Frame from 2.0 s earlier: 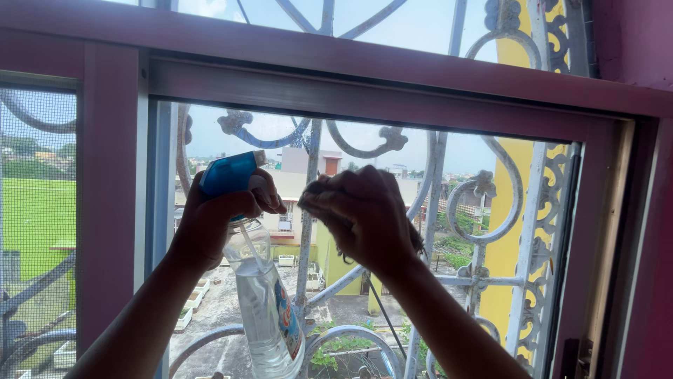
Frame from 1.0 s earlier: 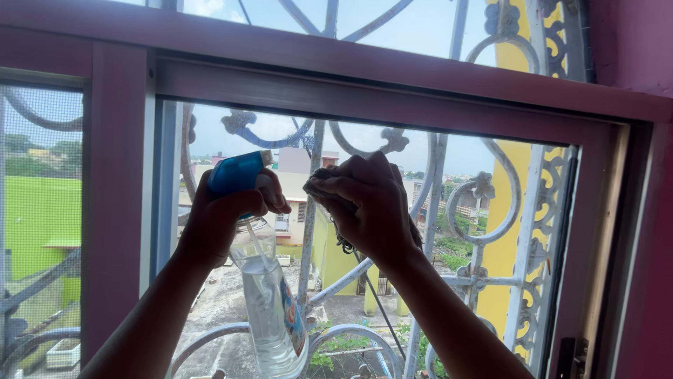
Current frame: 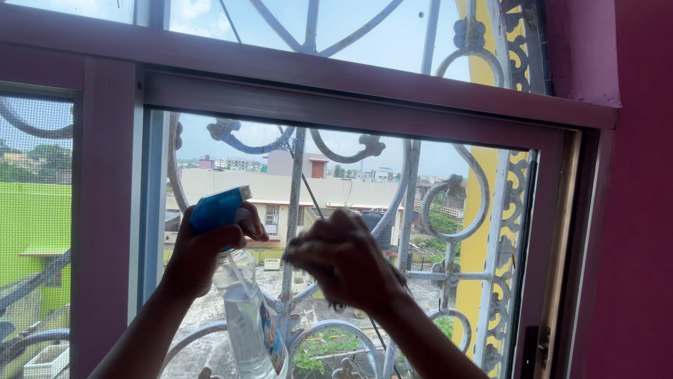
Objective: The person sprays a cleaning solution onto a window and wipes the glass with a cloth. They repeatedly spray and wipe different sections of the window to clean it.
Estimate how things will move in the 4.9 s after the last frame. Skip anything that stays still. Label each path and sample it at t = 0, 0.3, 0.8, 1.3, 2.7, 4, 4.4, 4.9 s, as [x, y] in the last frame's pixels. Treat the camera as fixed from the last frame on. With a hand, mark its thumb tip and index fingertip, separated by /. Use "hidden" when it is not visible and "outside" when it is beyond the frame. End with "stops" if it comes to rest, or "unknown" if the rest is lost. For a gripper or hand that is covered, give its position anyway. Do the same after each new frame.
dark grey cleaning cloth: [328, 261] [316, 221] [310, 287] [319, 211] [320, 225] [314, 227] [314, 276] [321, 228]
right hand: [289, 264]/[289, 262] [282, 221]/[290, 212] [274, 293]/[279, 284] [289, 205]/[292, 195] [292, 212]/[298, 202] [282, 223]/[286, 213] [277, 285]/[284, 274] [294, 231]/[306, 215]

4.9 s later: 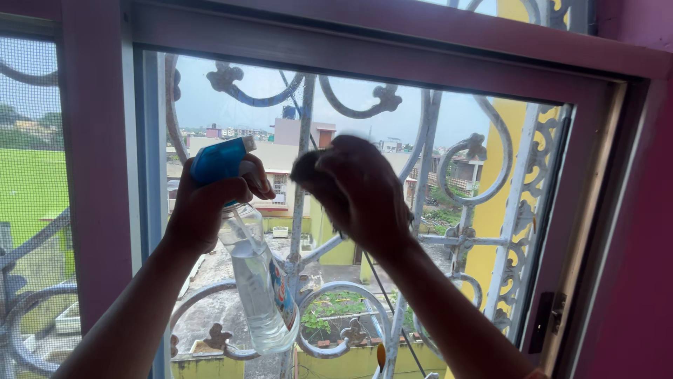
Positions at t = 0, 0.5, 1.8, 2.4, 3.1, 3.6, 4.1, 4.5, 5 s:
clear spray bottle with blue trigger head: [248, 247] [249, 250] [250, 253] [247, 271] stops
dark grey cleaning cloth: [331, 184] [322, 201] [318, 200] [320, 269] [320, 194] [321, 265] [325, 183] [316, 212] [320, 249]
left hand: [241, 194]/[251, 189] [246, 193]/[253, 188] [247, 200]/[253, 179] [247, 223]/[252, 219] [241, 229]/[254, 213] [244, 227]/[251, 219] [239, 226]/[251, 212] [241, 225]/[248, 214] [245, 222]/[252, 213]
right hand: [303, 187]/[315, 169] [308, 207]/[301, 195] [301, 205]/[289, 191] [307, 283]/[295, 273] [317, 204]/[301, 182] [311, 279]/[296, 267] [322, 193]/[305, 170] [314, 223]/[298, 203] [311, 259]/[296, 238]

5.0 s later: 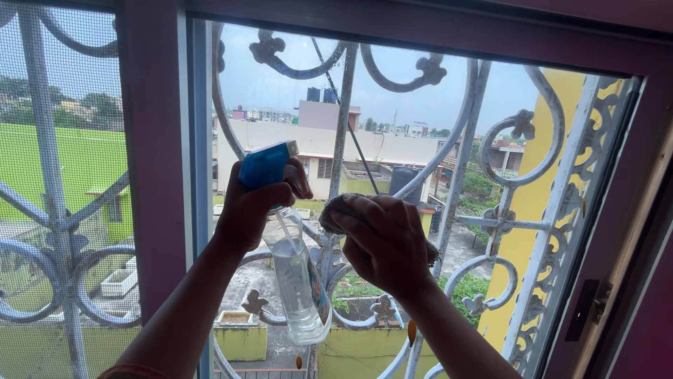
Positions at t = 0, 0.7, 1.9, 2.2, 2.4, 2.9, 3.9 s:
dark grey cleaning cloth: [360, 224] [364, 181] [364, 168] [358, 196] [359, 215] [366, 168] [363, 244]
right hand: [350, 234]/[337, 213] [360, 190]/[347, 169] [360, 175]/[348, 151] [356, 207]/[340, 186] [349, 226]/[337, 204] [363, 172]/[343, 156] [347, 251]/[334, 242]

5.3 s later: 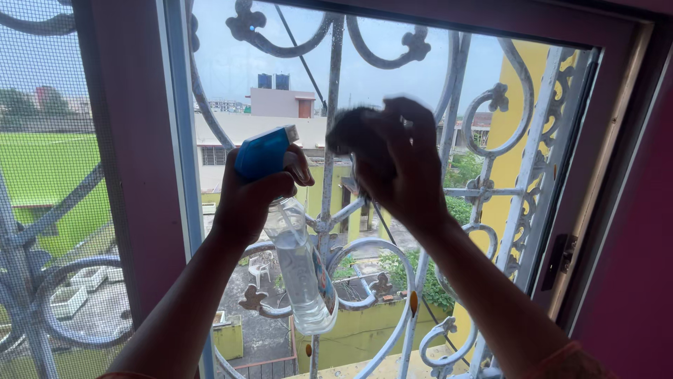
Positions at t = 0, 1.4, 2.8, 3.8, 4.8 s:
clear spray bottle with blue trigger head: [290, 234] [291, 236] [291, 235] [291, 233] [289, 255]
dark grey cleaning cloth: [360, 137] [365, 244] [363, 172] [356, 214] [354, 211]
left hand: [292, 185]/[297, 175] [289, 189]/[294, 182] [281, 190]/[292, 174] [283, 188]/[293, 174] [295, 208]/[293, 188]
right hand: [365, 154]/[371, 118] [353, 254]/[341, 233] [358, 182]/[355, 148] [348, 227]/[342, 197] [341, 225]/[337, 198]

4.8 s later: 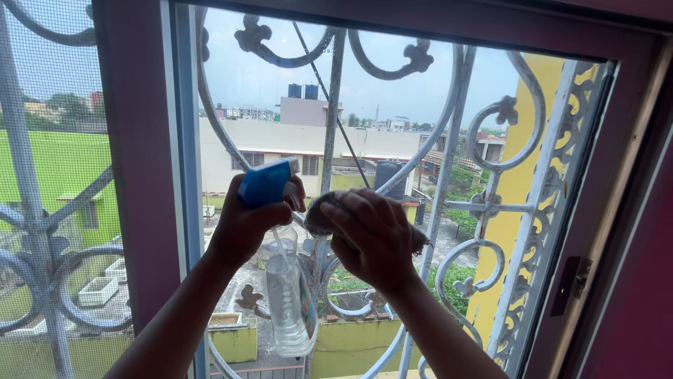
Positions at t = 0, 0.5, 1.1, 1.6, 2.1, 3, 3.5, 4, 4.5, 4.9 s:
clear spray bottle with blue trigger head: [281, 258] [279, 278] [278, 279] [280, 279] [277, 278] [277, 280] [277, 281] [280, 280] [275, 281] [275, 277]
dark grey cleaning cloth: [345, 219] [348, 222] [339, 193] [344, 253] [338, 190] [345, 225] [338, 213] [341, 275] [340, 205] [338, 224]
left hand: [290, 213]/[290, 194] [288, 234]/[289, 213] [281, 240]/[264, 203] [285, 239]/[288, 214] [279, 243]/[287, 218] [278, 243]/[288, 224] [278, 247]/[286, 219] [283, 241]/[288, 216] [277, 249]/[289, 223] [276, 244]/[286, 215]
right hand: [332, 232]/[328, 206] [337, 233]/[330, 205] [329, 200]/[321, 176] [329, 260]/[319, 241] [330, 199]/[325, 169] [335, 239]/[332, 214] [328, 223]/[323, 198] [327, 285]/[320, 263] [333, 214]/[328, 183] [327, 233]/[323, 207]

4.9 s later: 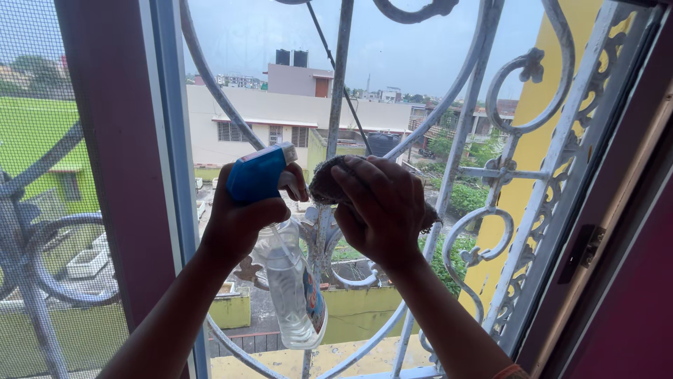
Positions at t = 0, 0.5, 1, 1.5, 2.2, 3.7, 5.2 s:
clear spray bottle with blue trigger head: [282, 248] [283, 253] [282, 251] [279, 253] [270, 283] [274, 284] [278, 284]
dark grey cleaning cloth: [352, 189] [354, 261] [352, 167] [351, 176] [360, 237] [359, 262] [363, 288]
left hand: [283, 212]/[293, 180] [290, 211]/[295, 190] [286, 216]/[293, 180] [290, 214]/[302, 181] [278, 247]/[299, 212] [283, 254]/[297, 216] [287, 249]/[301, 213]
right hand: [338, 200]/[337, 169] [339, 276]/[331, 251] [345, 181]/[340, 141] [343, 187]/[340, 150] [349, 248]/[342, 219] [347, 274]/[340, 247] [350, 299]/[340, 273]

